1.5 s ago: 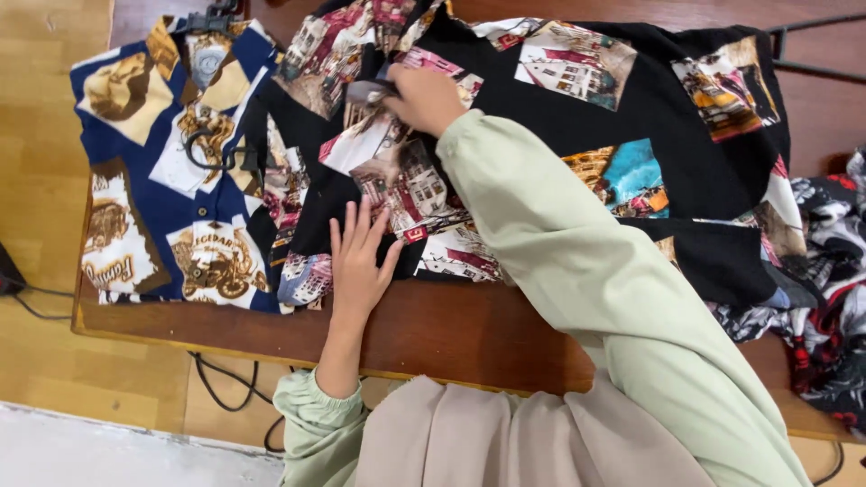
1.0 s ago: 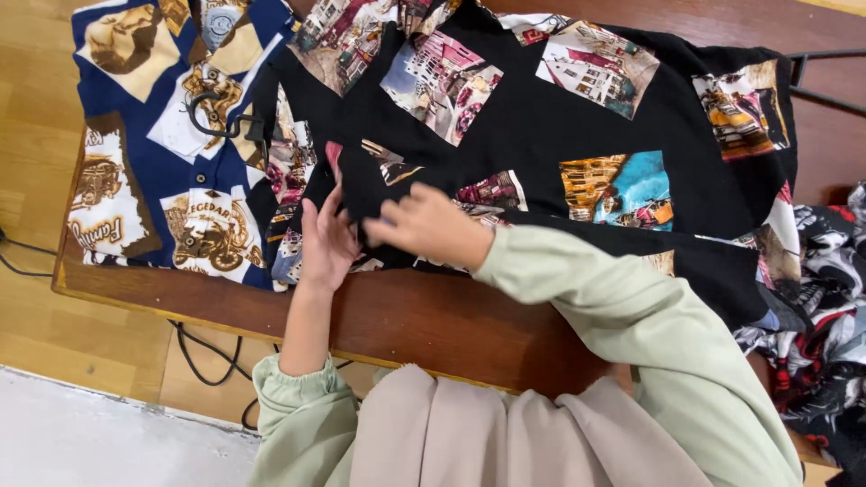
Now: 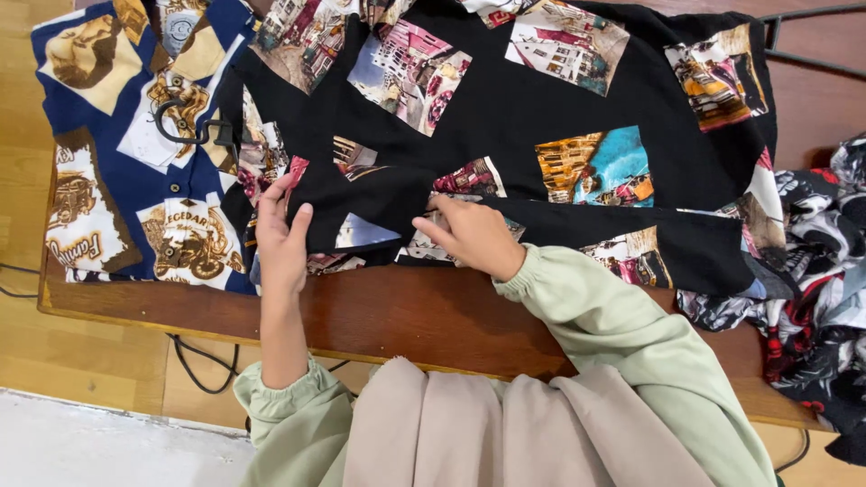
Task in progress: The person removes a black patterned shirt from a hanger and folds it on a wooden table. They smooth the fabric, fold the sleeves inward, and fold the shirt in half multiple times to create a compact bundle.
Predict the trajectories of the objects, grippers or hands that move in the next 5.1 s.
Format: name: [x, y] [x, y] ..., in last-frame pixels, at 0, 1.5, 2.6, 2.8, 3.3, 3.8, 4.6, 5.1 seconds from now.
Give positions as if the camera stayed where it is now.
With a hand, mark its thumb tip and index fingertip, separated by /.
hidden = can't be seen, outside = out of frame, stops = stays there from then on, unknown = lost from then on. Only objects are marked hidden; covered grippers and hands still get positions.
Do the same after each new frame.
black shirt with picture prints: [501, 142] [495, 144] [495, 144] [495, 144] [496, 153] [500, 148] [487, 145] [479, 146]
black plastic hanger: [221, 133] [212, 131] [207, 119] [206, 126] [228, 161] stops
left hand: [306, 203]/[287, 175] [167, 107]/[166, 119] [160, 99]/[123, 86] [165, 107]/[165, 93] [225, 213]/[205, 231] [256, 209]/[249, 211] [244, 212]/[240, 209] [246, 206]/[238, 204]
right hand: [418, 226]/[432, 213] [505, 213]/[520, 166] [509, 213]/[523, 167] [507, 214]/[522, 167] [647, 276]/[693, 243] [707, 237]/[763, 233] [695, 190]/[760, 173] [697, 172]/[775, 147]

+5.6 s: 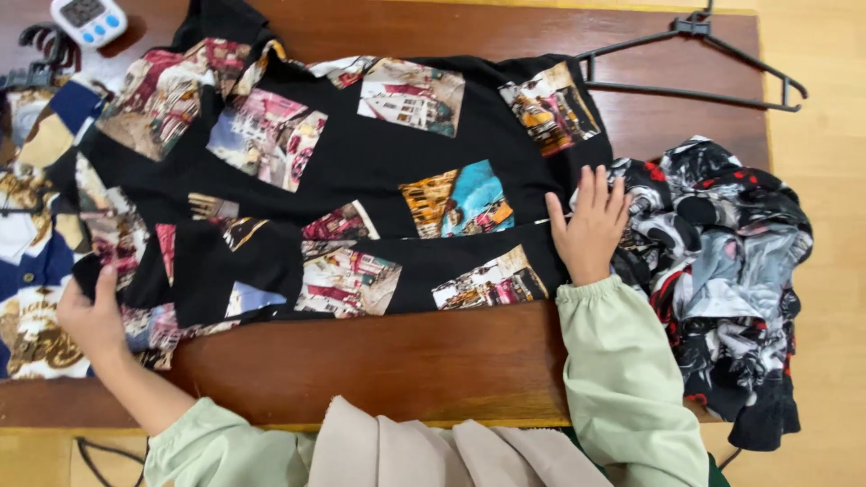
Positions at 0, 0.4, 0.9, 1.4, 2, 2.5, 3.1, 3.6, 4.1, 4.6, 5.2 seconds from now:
black shirt with picture prints: [355, 189] [354, 188] [348, 185] [358, 198] [362, 199] [367, 201] [429, 231] [431, 229] [439, 228] [426, 212] [428, 214]
black plastic hanger: [46, 211] [46, 211] [46, 211] [46, 211] [46, 211] [62, 222] [167, 231] [175, 223] stops
left hand: [107, 270]/[101, 268] [111, 276]/[104, 269] [102, 270]/[99, 276] [111, 279]/[111, 281] [113, 295]/[119, 286] [162, 299]/[145, 289] [186, 304]/[149, 327] [287, 108]/[259, 78] [284, 106]/[252, 77] [250, 77]/[254, 63] [245, 132]/[274, 113]
right hand: [550, 195]/[589, 169] [556, 194]/[590, 168] [557, 194]/[591, 167] [550, 180]/[569, 156] [569, 178]/[617, 181] [580, 211]/[587, 190] [633, 179]/[668, 142] [477, 150]/[476, 113] [579, 135]/[582, 103] [619, 122]/[625, 100] [623, 117]/[626, 99]

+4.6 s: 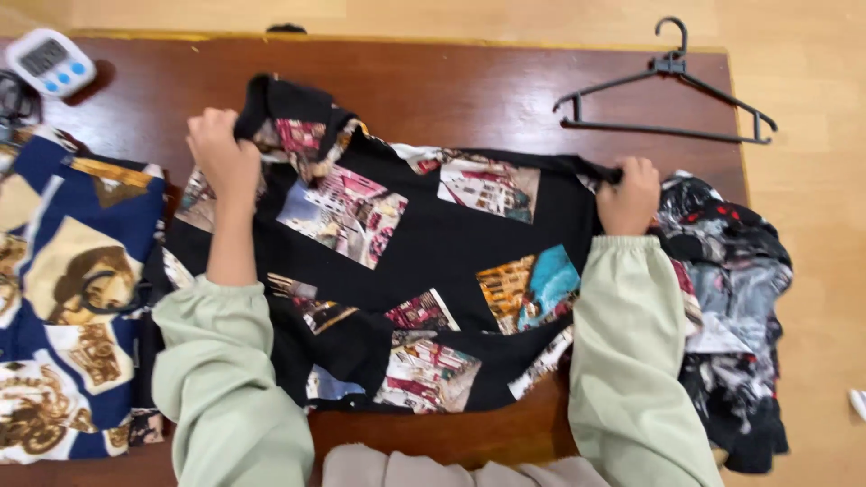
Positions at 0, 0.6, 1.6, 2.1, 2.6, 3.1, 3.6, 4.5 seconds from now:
left hand: [237, 140]/[242, 126] [232, 197]/[261, 174] [258, 173]/[236, 200] [249, 170]/[238, 206] [277, 194]/[247, 213] [261, 175]/[246, 192] [259, 171]/[247, 189] [192, 150]/[205, 155]
right hand: [610, 184]/[617, 166] [613, 180]/[617, 165] [614, 181]/[620, 169] [617, 186]/[622, 169] [612, 184]/[620, 171] [613, 182]/[621, 169] [614, 182]/[621, 170] [626, 179]/[634, 173]

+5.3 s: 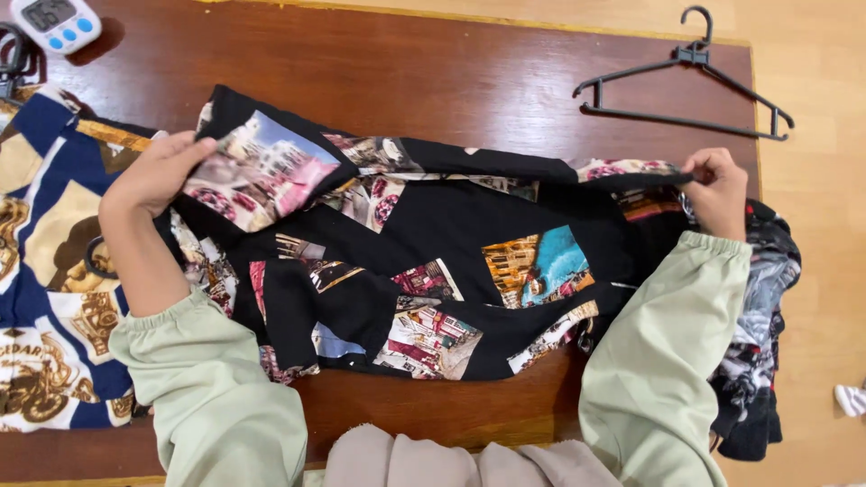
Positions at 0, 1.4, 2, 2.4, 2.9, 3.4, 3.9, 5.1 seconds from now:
black shirt with picture prints: [433, 257] [436, 249] [443, 238] [438, 246] [454, 243] [445, 248] [448, 259] [446, 250]
left hand: [209, 143]/[220, 153] [204, 114]/[221, 121] [215, 121]/[235, 124] [260, 179]/[202, 141] [277, 317]/[244, 295] [212, 346]/[215, 340] [226, 382]/[237, 360] [236, 340]/[237, 323]
right hand: [679, 179]/[686, 173] [692, 104]/[708, 125] [669, 199]/[685, 202] [596, 275]/[607, 230] [713, 318]/[718, 314] [732, 334]/[749, 340] [645, 401]/[666, 339] [697, 330]/[716, 319]

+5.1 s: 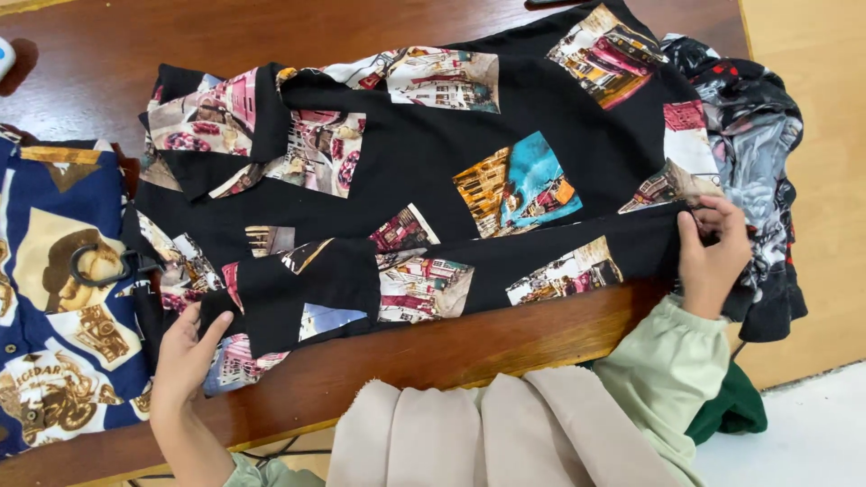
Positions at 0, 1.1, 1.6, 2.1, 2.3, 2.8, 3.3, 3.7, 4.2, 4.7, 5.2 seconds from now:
black shirt with picture prints: [419, 192] [414, 191] [393, 183] [379, 185] [372, 185] [375, 188] [376, 192] [380, 190] [418, 178] stops
black plastic hanger: [135, 264] [135, 264] [135, 264] [114, 244] [83, 249] [61, 251] [100, 262] [103, 268] [81, 247] stops
left hand: [226, 319]/[225, 304] [154, 119]/[153, 111] [141, 107]/[138, 101] [74, 244]/[64, 265] [28, 248]/[41, 249] [11, 266]/[25, 259] [39, 280]/[54, 275] [67, 277]/[43, 278] [246, 149]/[197, 110] [262, 162]/[198, 113] [184, 135]/[187, 119]
right hand: [686, 218]/[704, 202] [238, 128]/[220, 58] [191, 25]/outside [201, 185]/[167, 141] [132, 171]/[90, 143] [107, 150]/[114, 151] [149, 310]/[125, 289] [134, 276]/[100, 265] [202, 35]/[184, 23] [241, 147]/[213, 154] [292, 193]/[272, 188]

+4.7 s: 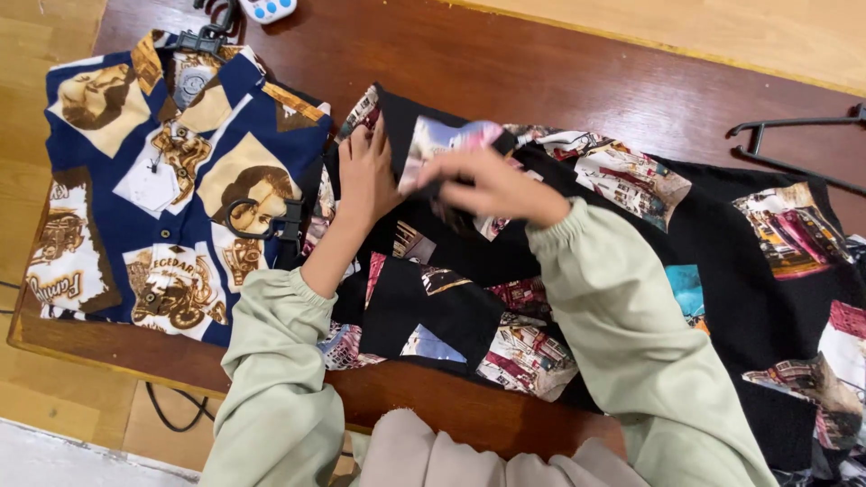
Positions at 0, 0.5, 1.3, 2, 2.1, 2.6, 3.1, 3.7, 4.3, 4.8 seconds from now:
black shirt with picture prints: [562, 271] [569, 276] [548, 268] [550, 275] [550, 276] [536, 267] [553, 271] [563, 235] [557, 232] [548, 236]
left hand: [417, 185]/[390, 127] [379, 146]/[386, 133] [351, 137]/[364, 137] [360, 175]/[362, 183] [349, 168]/[356, 174] [333, 137]/[319, 134] [366, 111]/[364, 90] [361, 87]/[343, 77] [347, 107]/[352, 108] [355, 169]/[355, 169]
right hand: [444, 191]/[420, 188] [465, 246]/[451, 235] [677, 174]/[679, 160] outside outside outside [776, 231]/[781, 225] [722, 227]/[749, 165] [790, 216]/[784, 171] [793, 250]/[783, 215]

